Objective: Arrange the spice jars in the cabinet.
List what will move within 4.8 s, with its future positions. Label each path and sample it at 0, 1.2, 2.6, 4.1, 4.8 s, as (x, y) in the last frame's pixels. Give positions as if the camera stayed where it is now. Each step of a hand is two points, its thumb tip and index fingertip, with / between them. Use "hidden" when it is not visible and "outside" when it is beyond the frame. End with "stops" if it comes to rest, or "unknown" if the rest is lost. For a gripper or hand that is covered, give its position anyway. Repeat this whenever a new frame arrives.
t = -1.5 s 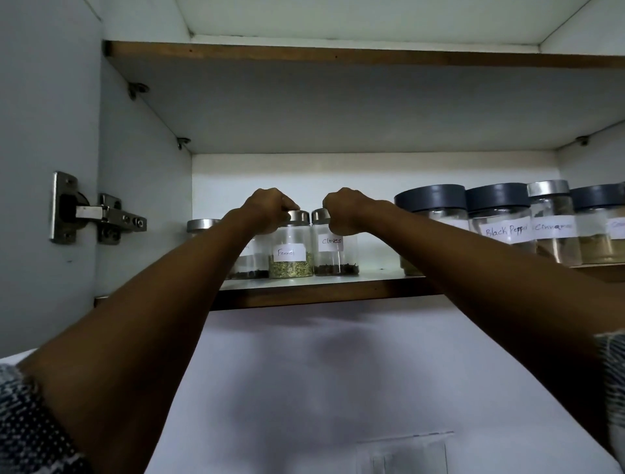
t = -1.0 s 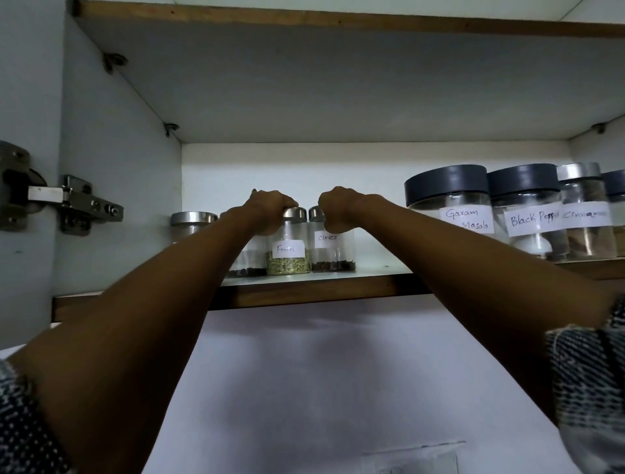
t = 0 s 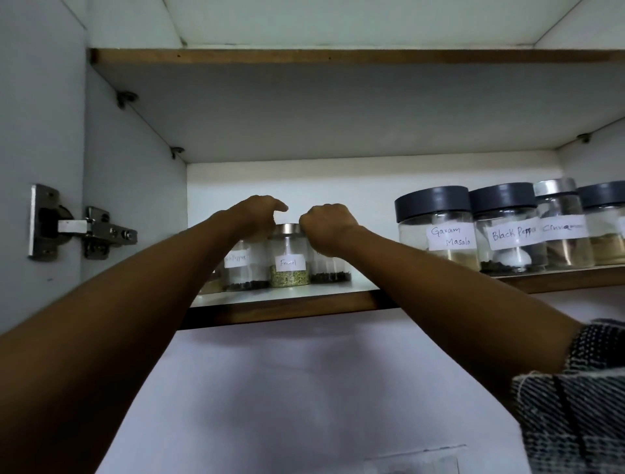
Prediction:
cloves jar with steel lid: (329, 262) (364, 248) stops
garam masala jar with dark lid: (437, 231) (432, 240) (387, 250) (377, 253) hidden
black pepper jar with dark lid: (508, 229) (497, 236) (433, 248) (413, 255) (421, 259)
left hand: (267, 220)/(284, 203) (459, 190)/(445, 204) (393, 213)/(387, 225) (379, 228)/(377, 207) (571, 163)/(550, 155)
right hand: (317, 226)/(310, 223) (515, 188)/(496, 195) (441, 224)/(431, 222) (419, 234)/(403, 205) (597, 134)/(574, 144)

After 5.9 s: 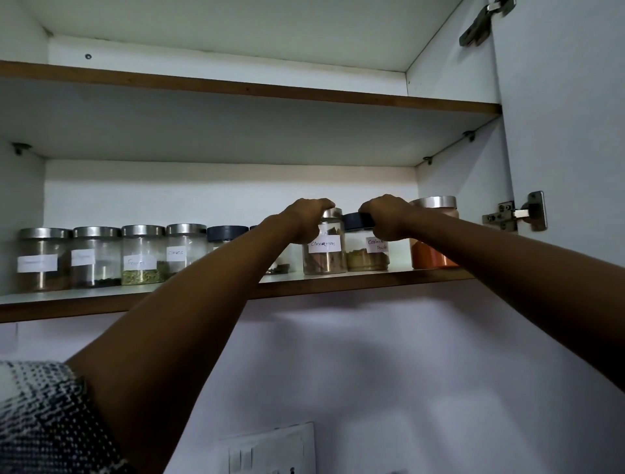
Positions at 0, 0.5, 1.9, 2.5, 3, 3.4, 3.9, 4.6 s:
cinnamon jar with steel lid: (323, 243) (313, 245) (310, 248) (311, 242) stops
coriander powder jar with dark lid: (365, 242) (347, 245) (339, 250) (349, 251) stops
red chilli powder jar: (435, 233) (435, 233) (435, 233) (435, 233) (449, 232) (453, 234) (431, 239) (408, 248)
left hand: (307, 224)/(330, 201) (298, 235)/(317, 211) (295, 242)/(308, 210) (334, 202)/(343, 196) (423, 209)/(424, 185) (414, 221)/(420, 202) (384, 228)/(396, 204) (367, 232)/(369, 216)
right hand: (376, 226)/(366, 221) (355, 233)/(348, 226) (349, 234)/(336, 213) (407, 180)/(392, 174) (466, 220)/(445, 200) (446, 229)/(429, 202) (411, 235)/(403, 210) (384, 237)/(380, 228)

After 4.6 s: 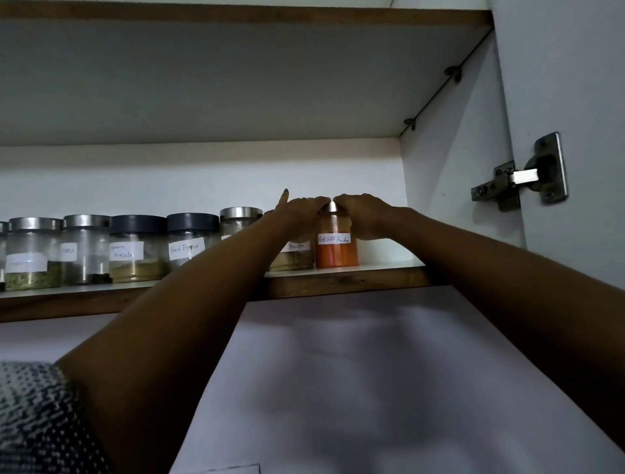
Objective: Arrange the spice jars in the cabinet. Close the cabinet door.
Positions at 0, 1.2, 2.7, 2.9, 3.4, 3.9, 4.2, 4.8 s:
wooden cabinet door with white scuff: (571, 127) (571, 127) (571, 127) outside outside outside outside outside
left hand: (316, 220)/(324, 199) (334, 179)/(351, 161) unknown
right hand: (341, 226)/(339, 214) (378, 179)/(363, 174) unknown

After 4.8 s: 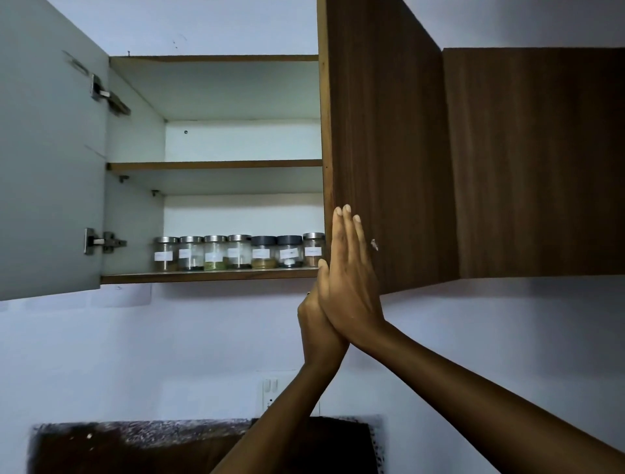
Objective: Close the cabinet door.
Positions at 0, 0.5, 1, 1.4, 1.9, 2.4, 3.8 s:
wooden cabinet door with white scuff: (389, 147) (370, 160) (366, 162) (367, 165) (372, 171) (364, 167) (364, 167)
plain wooden cabinet door: (49, 151) (49, 151) (49, 151) (49, 151) (49, 151) (49, 151) outside
left hand: (338, 292)/(347, 288) (309, 279)/(279, 242) (296, 286)/(273, 255) (300, 296)/(283, 263) (294, 299)/(284, 263) (265, 323)/(270, 295) outside
right hand: (330, 256)/(338, 209) (307, 279)/(308, 248) (303, 297)/(301, 262) (301, 308)/(305, 271) (305, 312)/(306, 272) (294, 313)/(287, 290) outside

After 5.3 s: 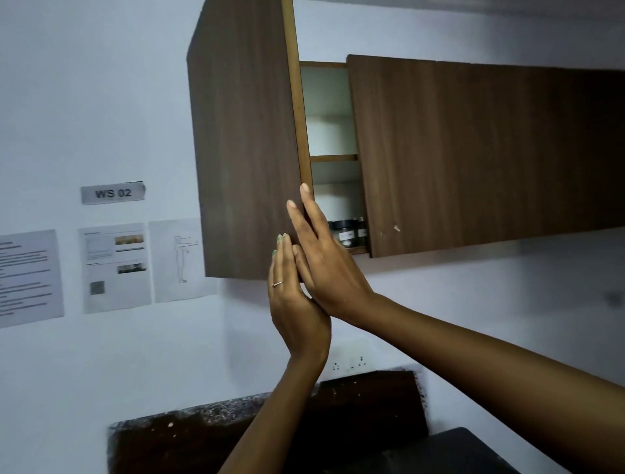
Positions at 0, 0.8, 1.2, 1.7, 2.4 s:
plain wooden cabinet door: (249, 137) (291, 160) (287, 164) (276, 165) (265, 178)
left hand: (309, 264)/(283, 236) (372, 259)/(357, 235) (372, 263)/(359, 235) (369, 269)/(359, 239) (360, 266)/(350, 244)
right hand: (294, 241)/(291, 196) (366, 243)/(369, 214) (370, 245)/(369, 222) (366, 251)/(370, 230) (357, 255)/(365, 237)

